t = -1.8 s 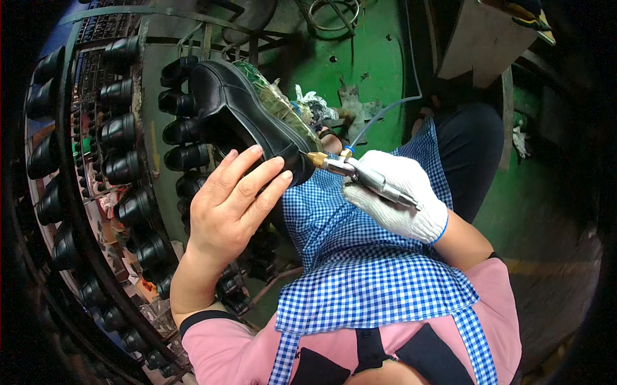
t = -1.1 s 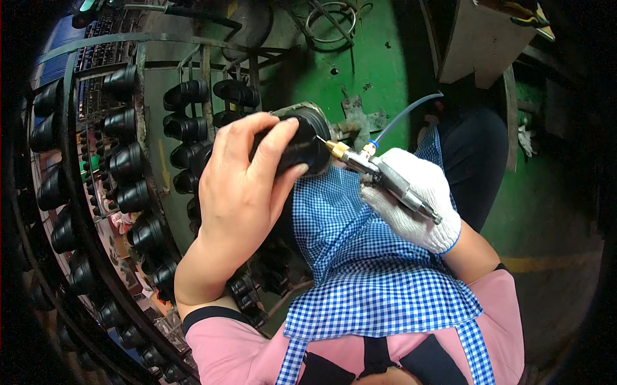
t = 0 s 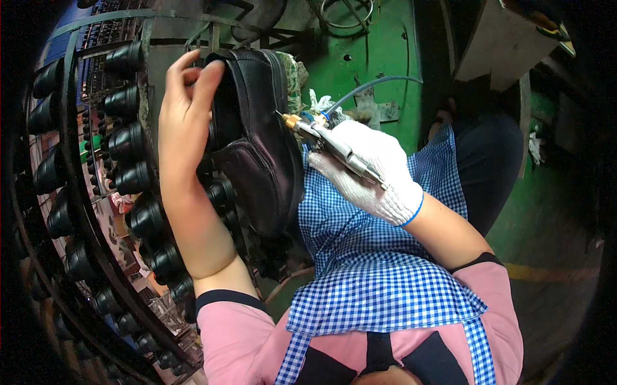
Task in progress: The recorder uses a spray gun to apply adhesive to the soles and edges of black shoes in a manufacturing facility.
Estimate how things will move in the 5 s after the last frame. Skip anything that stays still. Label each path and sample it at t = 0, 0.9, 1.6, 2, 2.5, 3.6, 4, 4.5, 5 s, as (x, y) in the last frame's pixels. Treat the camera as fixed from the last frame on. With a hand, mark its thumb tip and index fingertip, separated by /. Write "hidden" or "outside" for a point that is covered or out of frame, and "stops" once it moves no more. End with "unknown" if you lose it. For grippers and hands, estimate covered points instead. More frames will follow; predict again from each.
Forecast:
metal adhesive spray gun: (334, 147) (365, 200) (411, 214) (429, 182) (382, 91) (350, 148) (345, 177) (357, 219) (398, 192)
black leather shoe: (255, 142) (256, 155) (281, 152) (292, 129) (287, 112) (268, 135) stops
tape-wrapped swivel shoe stand: (291, 87) (271, 84) (258, 96) (243, 106) (320, 126) (309, 91) (306, 92) (306, 90) (310, 87)
left hand: (216, 59)/(196, 55) (269, 236)/(259, 211) (309, 213)/(337, 175) (325, 161)/(355, 103) (311, 68)/(289, 32) (274, 41)/(237, 41) (270, 38)/(234, 40) (266, 35)/(232, 39) (260, 38)/(229, 39)
right hand: (309, 161)/(317, 143) (347, 212)/(358, 202) (392, 227)/(400, 208) (399, 193)/(409, 177) (354, 102)/(360, 88) (332, 154)/(338, 141) (329, 181)/(338, 166) (339, 226)/(350, 211) (368, 205)/(378, 182)

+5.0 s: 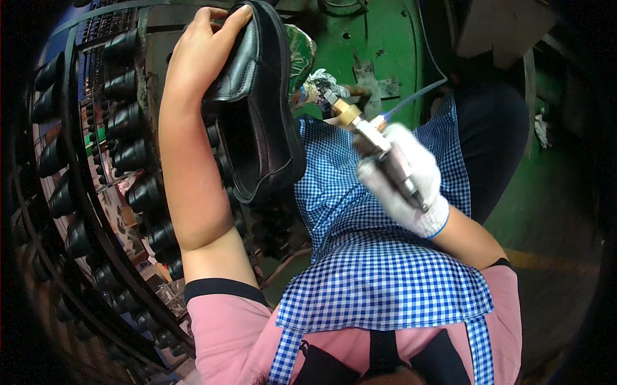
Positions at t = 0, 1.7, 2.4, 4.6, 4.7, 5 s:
metal adhesive spray gun: (384, 154) (357, 63) (342, 68) (380, 110) (379, 104) (342, 67)
black leather shoe: (255, 104) (183, 269) hidden hidden hidden hidden
black leather shoe: hidden (179, 242) (223, 241) (280, 81) (279, 76) (250, 92)
tape-wrapped swivel shoe stand: (299, 60) (261, 95) (261, 95) (299, 50) (298, 47) (281, 121)
left hand: (243, 15)/(216, 20) (192, 275)/(188, 277) (256, 309)/(225, 293) (278, 101)/(271, 55) (278, 91)/(267, 47) (258, 38)/(229, 20)
right hand: (353, 169)/(362, 144) (333, 66)/(343, 28) (322, 94)/(330, 43) (350, 126)/(358, 112) (347, 119)/(354, 104) (314, 85)/(318, 72)

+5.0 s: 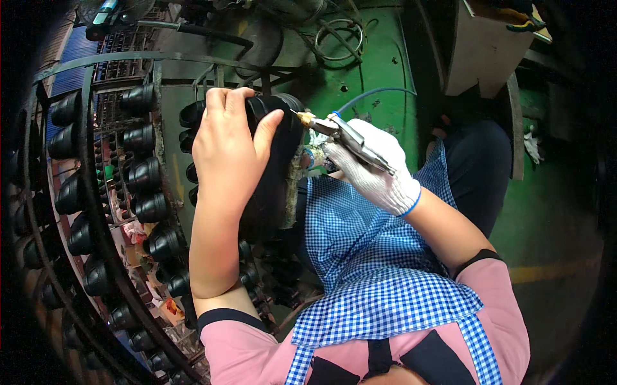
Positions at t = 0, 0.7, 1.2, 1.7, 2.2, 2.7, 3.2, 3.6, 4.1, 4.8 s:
metal adhesive spray gun: (347, 138) (329, 183) (358, 217) (392, 227) (397, 178) (344, 133) (331, 169) (330, 194) (335, 222) (366, 193)
black leather shoe: (268, 159) (258, 175) (260, 177) (271, 181) (290, 155) (266, 152) (257, 166) (257, 166) (253, 167) (259, 167)
tape-wrapped swivel shoe stand: (294, 183) (285, 142) (290, 152) (297, 150) (306, 117) (291, 194) (298, 195) (300, 184) (296, 169) (308, 176)
left hand: (276, 112)/(248, 93) (226, 214)/(215, 190) (271, 252)/(259, 234) (301, 233)/(301, 210) (314, 169)/(317, 119) (280, 98)/(252, 81) (258, 91)/(229, 91) (251, 91)/(221, 95) (246, 90)/(218, 94) (229, 101)/(206, 100)
right hand: (325, 155)/(327, 142) (311, 199)/(308, 177) (341, 230)/(347, 218) (376, 243)/(380, 221) (373, 191)/(380, 179) (322, 148)/(325, 131) (314, 178)/(315, 162) (315, 200)/(320, 188) (321, 227)/(325, 214) (345, 208)/(350, 194)

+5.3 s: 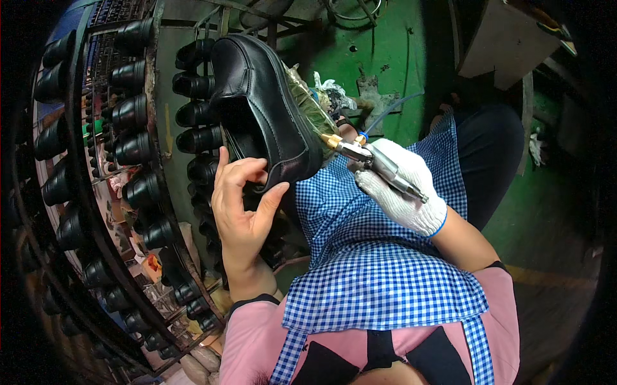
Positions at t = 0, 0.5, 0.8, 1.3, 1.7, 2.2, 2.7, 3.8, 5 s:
metal adhesive spray gun: (376, 165) (370, 169) (367, 174) (383, 136) (359, 105) (378, 74) (379, 81) (375, 105) (389, 160)
black leather shoe: (262, 114) (267, 108) (266, 109) (270, 109) (202, 209) (181, 311) (163, 258) (161, 259) hidden
black leather shoe: hidden hidden hidden hidden hidden (157, 213) (157, 213) (204, 156) (270, 110)
tape-wrapped swivel shoe stand: (308, 108) (311, 106) (311, 107) (317, 111) (281, 97) (281, 97) (281, 97) (281, 97) (304, 93)
left hand: (289, 185)/(265, 166) (290, 184)/(271, 179) (289, 184)/(271, 180) (296, 183)/(277, 176) (244, 254)/(230, 229) (214, 329)/(200, 320) (182, 249)/(174, 247) (278, 197)/(249, 189) (278, 192)/(299, 174)
right hand: (351, 180)/(360, 167) (343, 186)/(351, 171) (342, 190)/(352, 177) (355, 150)/(359, 134) (342, 123)/(347, 82) (356, 85)/(359, 48) (361, 86)/(362, 50) (364, 116)/(358, 87) (370, 171)/(365, 158)

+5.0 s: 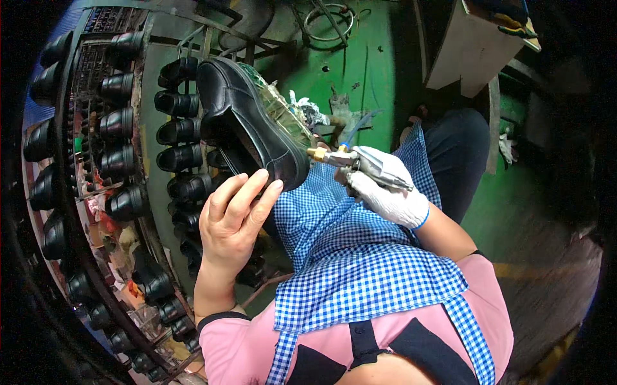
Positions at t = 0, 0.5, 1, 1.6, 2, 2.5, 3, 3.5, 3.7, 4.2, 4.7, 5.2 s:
metal adhesive spray gun: (362, 166) (353, 172) (372, 182) (377, 122) (324, 89) (320, 139) (328, 167) (355, 187) (370, 192) (394, 179) (371, 100) (327, 91)
black leather shoe: (251, 123) (250, 124) (257, 122) (291, 91) (247, 116) (238, 121) (236, 129) (242, 136) (249, 136) (264, 122) (285, 88) (244, 107)
tape-wrapped swivel shoe stand: (281, 108) (281, 109) (286, 102) (314, 72) (276, 123) (279, 85) (270, 80) (262, 78) (260, 79) (249, 81) (311, 113) (278, 123)
left hand: (259, 202)/(278, 182) (261, 202)/(278, 182) (271, 184)/(290, 160) (291, 100)/(289, 58) (257, 45)/(226, 29) (206, 170)/(193, 145) (236, 213)/(221, 177) (262, 211)/(263, 176) (276, 203)/(286, 167) (303, 160)/(328, 112) (303, 69)/(290, 36) (273, 38)/(242, 34)
right hand: (344, 176)/(338, 166) (334, 188)/(336, 177) (347, 197)/(357, 187) (347, 133)/(353, 124) (304, 100)/(311, 96) (298, 155)/(302, 135) (310, 175)/(320, 168) (334, 202)/(344, 191) (348, 206)/(357, 191) (368, 188)/(376, 176) (341, 107)/(349, 99) (303, 101)/(309, 87)

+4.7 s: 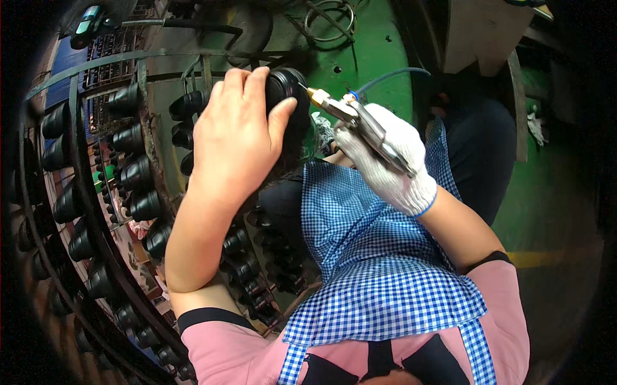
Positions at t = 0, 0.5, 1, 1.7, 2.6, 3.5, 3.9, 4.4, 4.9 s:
metal adhesive spray gun: (364, 124) (319, 120) (308, 165) (317, 199) (364, 159) (329, 134) (347, 127) (329, 138) (324, 141)
black leather shoe: (275, 125) (243, 147) (241, 157) (241, 153) (243, 153) (243, 221) (217, 309) (178, 253) (170, 231)
tape-wrapped swivel shoe stand: (308, 144) (281, 155) (278, 123) (275, 122) (280, 128) stops
left hand: (286, 103)/(262, 72) (251, 73)/(223, 73) (234, 73)/(210, 83) (227, 72)/(203, 81) (189, 110)/(178, 103) (243, 279)/(236, 264) (242, 352)/(217, 343) (181, 264)/(172, 263) (170, 235)/(165, 239)
right hand: (332, 139)/(341, 127) (294, 136)/(299, 119) (289, 175)/(293, 158) (300, 210)/(304, 195) (343, 176)/(344, 155) (319, 148)/(318, 112) (325, 131)/(316, 99) (313, 156)/(309, 113) (311, 160)/(312, 111)

